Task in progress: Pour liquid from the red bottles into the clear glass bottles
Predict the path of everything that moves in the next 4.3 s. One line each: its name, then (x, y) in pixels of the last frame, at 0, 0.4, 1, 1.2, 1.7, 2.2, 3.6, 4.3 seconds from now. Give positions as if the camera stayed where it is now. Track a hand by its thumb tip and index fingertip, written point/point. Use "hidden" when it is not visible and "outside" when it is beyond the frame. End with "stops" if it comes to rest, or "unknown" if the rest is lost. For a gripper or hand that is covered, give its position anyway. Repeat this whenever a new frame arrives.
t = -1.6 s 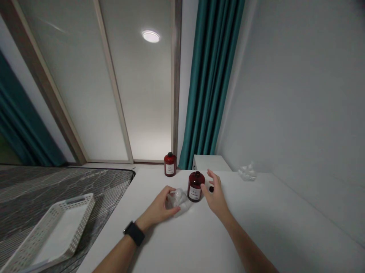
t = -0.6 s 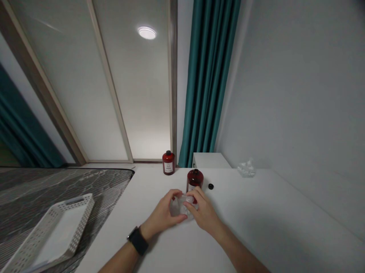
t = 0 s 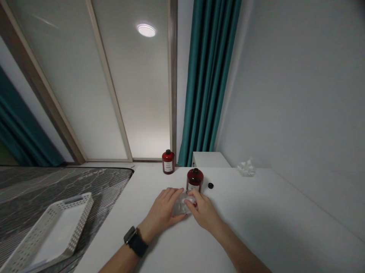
right hand: (187, 200)/(186, 198) (187, 202)/(186, 202) (187, 202)/(184, 197) (190, 205)/(184, 193) (190, 205)/(185, 192) (189, 202)/(188, 184) (190, 202)/(188, 184) (189, 198)/(193, 180)

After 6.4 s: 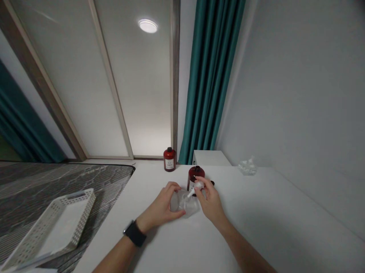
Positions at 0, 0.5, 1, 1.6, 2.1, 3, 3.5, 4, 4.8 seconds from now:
white pump dispenser top: (198, 186) (201, 184) (202, 183) (202, 183) (203, 182) (204, 182) (217, 176) (219, 179) (219, 180)
right hand: (196, 188)/(195, 178) (199, 185)/(198, 176) (200, 184)/(200, 173) (201, 184)/(201, 172) (201, 184)/(200, 173) (202, 184)/(201, 174) (216, 175)/(215, 166) (218, 181)/(218, 175) (218, 181)/(218, 176)

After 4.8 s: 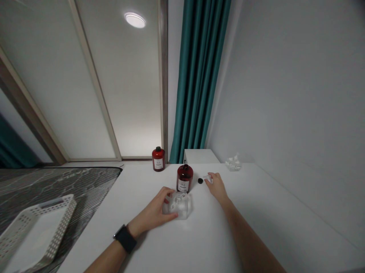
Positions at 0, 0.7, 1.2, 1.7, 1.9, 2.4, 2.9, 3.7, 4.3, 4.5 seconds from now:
clear glass bottle: (177, 206) (178, 206) (178, 206) (178, 205) (173, 201) (167, 196) (166, 196) (169, 198) stops
red bottle with white label: (184, 179) (184, 179) (184, 179) (184, 180) (184, 180) (183, 180) (186, 186) (189, 192) stops
left hand: (175, 215)/(177, 194) (175, 215)/(177, 194) (176, 215)/(177, 194) (175, 215)/(176, 194) (170, 210)/(171, 191) (165, 203)/(163, 188) (165, 203)/(163, 188) (167, 204)/(166, 188) stops
right hand: (206, 179)/(206, 174) (208, 175)/(208, 171) (197, 180)/(195, 172) (190, 181)/(190, 169) (188, 178)/(189, 169) (181, 174)/(184, 165) (187, 181)/(184, 171) (196, 185)/(193, 175) (191, 188)/(192, 176) (192, 188)/(193, 175)

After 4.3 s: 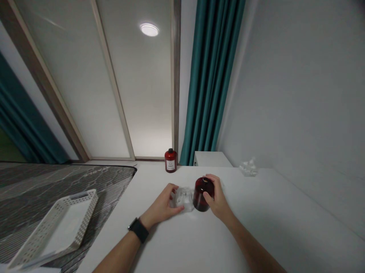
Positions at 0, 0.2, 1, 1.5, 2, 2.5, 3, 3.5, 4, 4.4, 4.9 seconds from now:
clear glass bottle: (183, 199) (183, 199) (183, 199) (183, 199) (183, 199) (184, 200) (183, 200) (183, 201) (178, 192) (179, 195) (179, 195)
left hand: (181, 207)/(180, 190) (181, 207)/(180, 190) (181, 207)/(181, 190) (181, 207)/(181, 190) (181, 207)/(180, 190) (181, 208)/(182, 191) (186, 203)/(182, 190) (186, 200)/(182, 188) (184, 199)/(177, 176) (184, 203)/(177, 178) (184, 205)/(181, 178)
right hand: (204, 191)/(205, 178) (205, 190)/(206, 178) (199, 195)/(206, 176) (201, 195)/(207, 175) (199, 195)/(204, 178) (199, 198)/(203, 177) (197, 198)/(202, 179) (196, 199)/(203, 179) (195, 204)/(200, 180) (197, 206)/(198, 180) (196, 209)/(196, 185)

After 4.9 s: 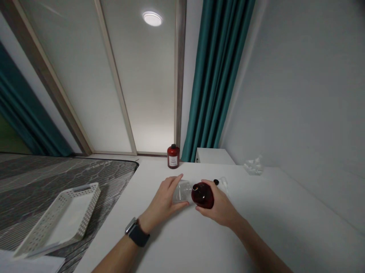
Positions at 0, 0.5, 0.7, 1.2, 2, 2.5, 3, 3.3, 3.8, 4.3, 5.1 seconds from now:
clear glass bottle: (182, 193) (181, 193) (182, 194) (184, 197) (185, 199) (186, 200) (187, 200) (188, 201) (187, 198) stops
red bottle with white label: (204, 196) (202, 196) (203, 196) (205, 196) (204, 197) (204, 197) (207, 198) (208, 198) (211, 195) (215, 214) (217, 217)
left hand: (187, 202)/(184, 175) (186, 202)/(184, 174) (187, 203)/(185, 177) (189, 207)/(187, 182) (189, 208)/(189, 188) (189, 207)/(188, 188) (191, 210)/(190, 190) (191, 210)/(190, 191) (190, 208)/(188, 189) (190, 206)/(188, 188) (188, 203)/(185, 186)
right hand: (199, 207)/(200, 182) (198, 208)/(197, 179) (199, 206)/(199, 178) (202, 207)/(199, 181) (202, 209)/(199, 181) (203, 208)/(198, 183) (207, 209)/(199, 182) (208, 210)/(199, 182) (209, 208)/(203, 178) (213, 222)/(200, 188) (218, 220)/(206, 188)

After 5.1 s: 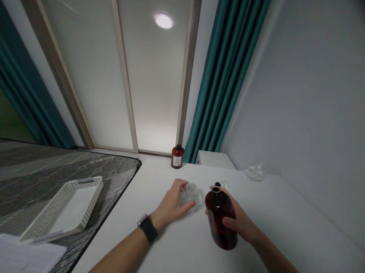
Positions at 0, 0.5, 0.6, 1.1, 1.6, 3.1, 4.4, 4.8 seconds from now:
clear glass bottle: (190, 197) (192, 200) (192, 200) (193, 204) stops
red bottle with white label: (221, 218) (221, 211) (220, 210) (216, 204) (214, 206) (214, 200) (213, 198) (213, 197)
left hand: (191, 202)/(190, 186) (196, 210)/(195, 189) (196, 211)/(195, 190) (197, 214)/(197, 193) (198, 216)/(198, 195) (199, 216)/(197, 194) stops
right hand: (223, 221)/(210, 189) (217, 218)/(210, 185) (215, 218)/(210, 185) (215, 216)/(208, 185) (214, 218)/(205, 186) (215, 213)/(201, 182) stops

